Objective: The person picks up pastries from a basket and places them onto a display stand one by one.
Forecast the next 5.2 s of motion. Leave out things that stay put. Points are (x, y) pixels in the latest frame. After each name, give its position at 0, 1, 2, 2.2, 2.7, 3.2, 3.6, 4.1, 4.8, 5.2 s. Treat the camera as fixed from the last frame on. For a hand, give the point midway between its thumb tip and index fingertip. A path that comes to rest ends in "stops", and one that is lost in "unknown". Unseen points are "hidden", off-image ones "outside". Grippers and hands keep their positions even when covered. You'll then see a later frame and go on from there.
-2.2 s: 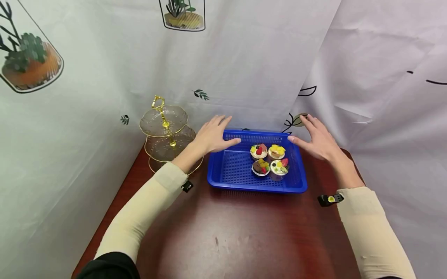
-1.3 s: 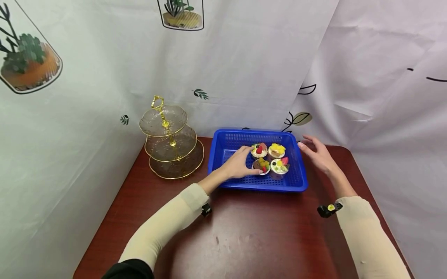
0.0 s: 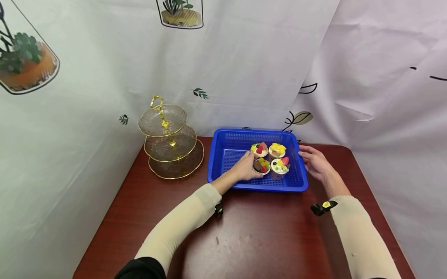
chocolate cupcake with fruit topping: (262, 166) (262, 166) (255, 155) (251, 154) (241, 150) (224, 137) (209, 130) (188, 117) (177, 111) (175, 112)
left hand: (259, 168) (259, 169) (253, 157) (250, 156) (239, 150) (221, 138) (205, 130) (183, 116) (171, 110) (169, 111)

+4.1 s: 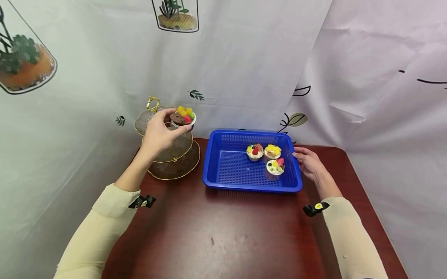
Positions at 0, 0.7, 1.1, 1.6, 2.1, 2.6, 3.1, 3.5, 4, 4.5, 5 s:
chocolate cupcake with fruit topping: (184, 118) (173, 113) (171, 113) (171, 117) stops
left hand: (179, 117) (167, 112) (165, 112) (165, 117) (163, 120) (160, 122) (172, 122) (200, 133) (224, 142) (238, 147) (247, 148)

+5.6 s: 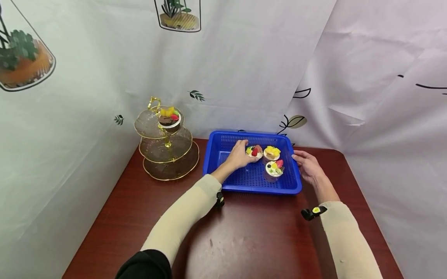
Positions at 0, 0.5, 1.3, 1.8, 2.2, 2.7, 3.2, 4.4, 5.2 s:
cream tart with strawberry and pink wafer: (254, 153) (254, 153) (255, 154) (254, 154) (254, 155) (255, 156) (255, 156) (256, 156) (238, 146)
left hand: (251, 149) (250, 152) (250, 155) (251, 154) (251, 156) (252, 158) (251, 157) (253, 158) (234, 148)

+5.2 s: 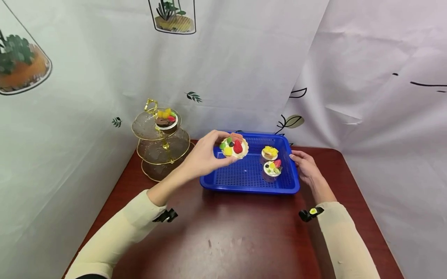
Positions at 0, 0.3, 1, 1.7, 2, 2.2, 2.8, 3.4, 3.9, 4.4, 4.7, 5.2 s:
cream tart with strawberry and pink wafer: (234, 146) (221, 141) (182, 125) (137, 110) (128, 109) (130, 112) (132, 116) (141, 117) stops
left hand: (230, 149) (217, 142) (175, 128) (128, 111) (119, 110) (120, 112) (122, 115) (131, 117) (131, 118) (127, 118) (122, 118) (125, 125)

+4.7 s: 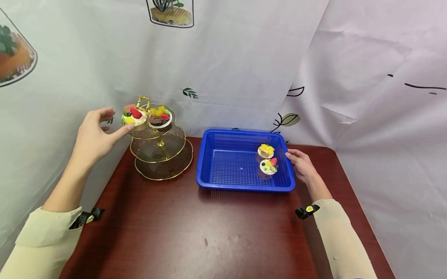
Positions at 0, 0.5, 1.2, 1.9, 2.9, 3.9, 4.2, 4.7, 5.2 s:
left hand: (114, 115) (118, 123) (158, 140) (218, 150) (254, 162) (268, 164) stops

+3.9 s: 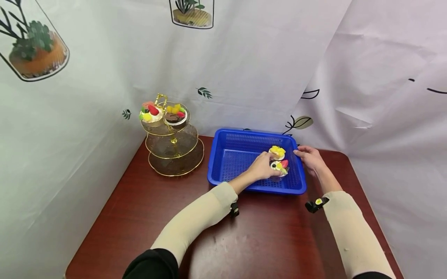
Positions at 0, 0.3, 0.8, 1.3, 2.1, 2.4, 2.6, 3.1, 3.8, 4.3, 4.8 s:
white-topped cupcake with strawberry and blueberry: (280, 169) (280, 168) (280, 168) (280, 168) (280, 170) (279, 169) (279, 168) (279, 166) (277, 159) (274, 152) (259, 145)
left hand: (280, 166) (280, 167) (278, 168) (279, 169) (277, 173) (277, 173) (277, 172) (277, 168) (273, 162) (270, 154) (256, 148)

